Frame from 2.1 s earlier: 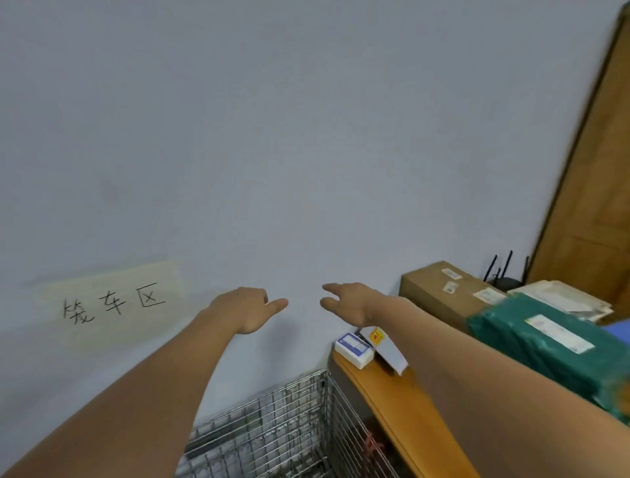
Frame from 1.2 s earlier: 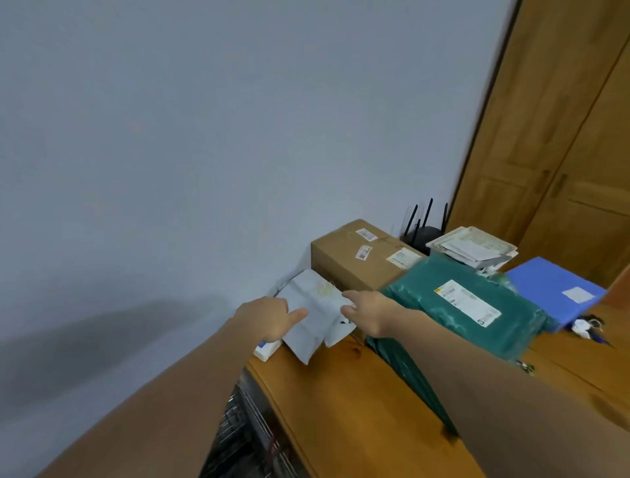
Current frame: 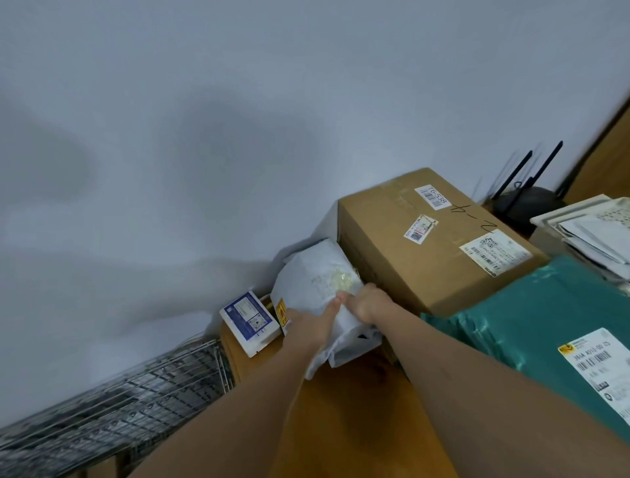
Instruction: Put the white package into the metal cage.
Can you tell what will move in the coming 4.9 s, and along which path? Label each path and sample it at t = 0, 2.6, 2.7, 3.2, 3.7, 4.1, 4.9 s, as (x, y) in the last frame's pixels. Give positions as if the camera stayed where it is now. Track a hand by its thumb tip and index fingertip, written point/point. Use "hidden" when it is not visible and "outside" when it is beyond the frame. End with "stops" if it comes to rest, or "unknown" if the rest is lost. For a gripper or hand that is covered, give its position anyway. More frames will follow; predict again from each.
large white mailer bag with yellow sticker: (321, 301) hidden hidden outside outside outside outside
left hand: (340, 294)/(291, 313) outside unknown
right hand: (338, 291)/(366, 293) outside outside outside outside outside outside

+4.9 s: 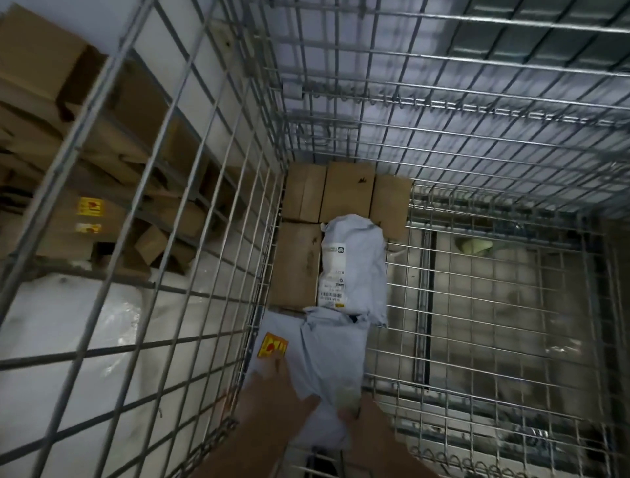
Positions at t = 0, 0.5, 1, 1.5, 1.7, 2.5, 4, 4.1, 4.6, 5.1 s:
left hand: (318, 390)/(275, 347) (315, 392)/(277, 352) (411, 306)/(339, 300) unknown
right hand: (341, 411)/(347, 405) (339, 409)/(356, 398) (484, 305)/(479, 295) unknown

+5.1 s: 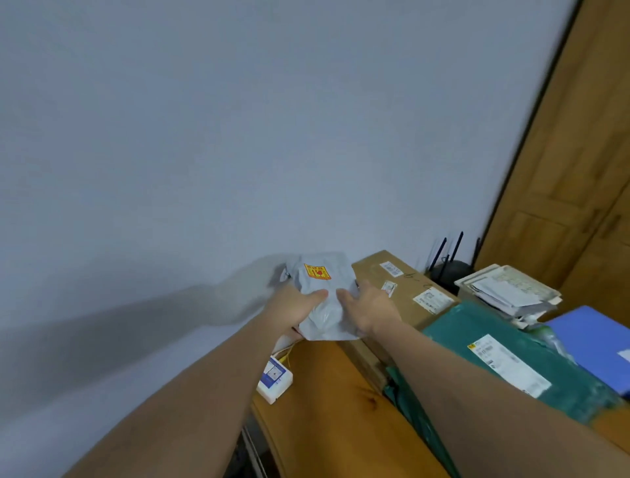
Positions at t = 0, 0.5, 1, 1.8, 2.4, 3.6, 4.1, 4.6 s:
small white mailer bag with yellow sticker: (324, 294) (141, 362) outside outside outside outside hidden hidden
left hand: (326, 288)/(313, 297) (153, 353)/(142, 368) outside outside outside outside outside outside
right hand: (340, 288)/(354, 290) (179, 345)/(209, 339) outside outside outside outside outside outside

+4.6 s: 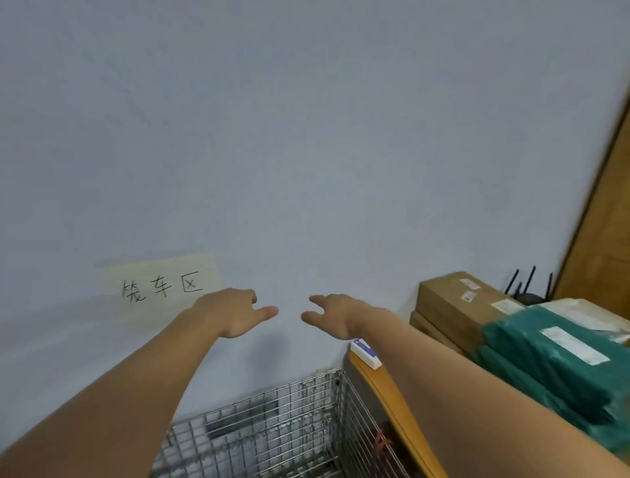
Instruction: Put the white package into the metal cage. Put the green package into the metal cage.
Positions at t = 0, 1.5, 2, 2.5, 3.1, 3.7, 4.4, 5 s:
green package with white label: (561, 350) (561, 350) (569, 354) (555, 358) (571, 350) (527, 327) (306, 358) (225, 406)
left hand: (276, 307)/(253, 299) (584, 360)/(541, 348) (608, 354)/(559, 376) (590, 361)/(549, 376) (606, 358)/(574, 373) (548, 319)/(501, 329) (308, 355)/(275, 378) (216, 404)/(180, 446)
right hand: (302, 312)/(312, 294) outside outside (599, 352)/(615, 360) (619, 350)/outside (571, 313)/(585, 323) (346, 343)/(367, 343) (258, 385)/(286, 382)

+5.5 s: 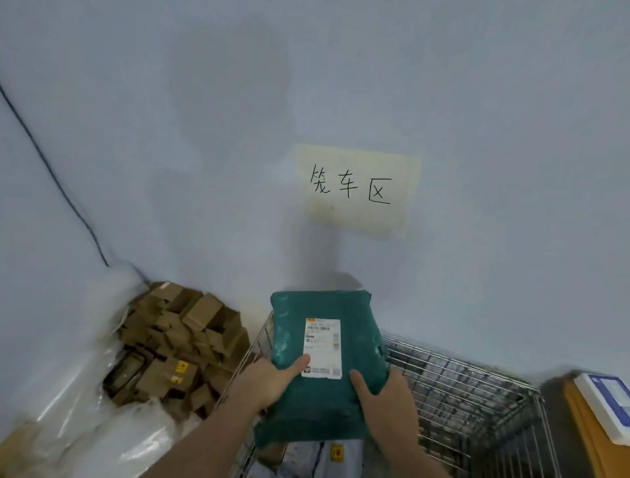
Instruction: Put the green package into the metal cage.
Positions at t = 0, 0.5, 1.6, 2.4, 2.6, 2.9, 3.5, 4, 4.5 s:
green package with white label: (323, 362) (311, 404) (303, 394) hidden hidden hidden hidden hidden hidden
left hand: (312, 352)/(285, 369) (295, 414)/(287, 416) (287, 396)/(280, 393) (355, 259)/(335, 251) (405, 215)/(372, 204) (520, 193)/(464, 177) unknown
right hand: (349, 371)/(377, 379) (312, 428)/(336, 422) (316, 414)/(326, 416) (404, 264)/(418, 250) (457, 221)/(469, 204) (560, 227)/(571, 206) unknown

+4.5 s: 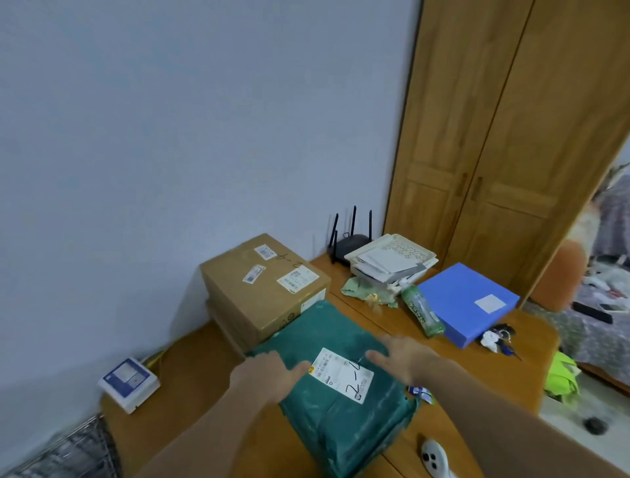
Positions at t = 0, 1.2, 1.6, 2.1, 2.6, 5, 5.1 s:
green package with label marked 2-4: (335, 379) (334, 389) (329, 390) (320, 349) (155, 365) outside outside
left hand: (310, 358)/(274, 359) (320, 369)/(302, 399) (314, 385)/(293, 415) (287, 346)/(273, 360) outside/(22, 424) outside outside
right hand: (365, 350)/(378, 331) (353, 354)/(364, 370) (354, 363)/(361, 382) (355, 344)/(360, 352) (134, 387)/(169, 383) outside outside

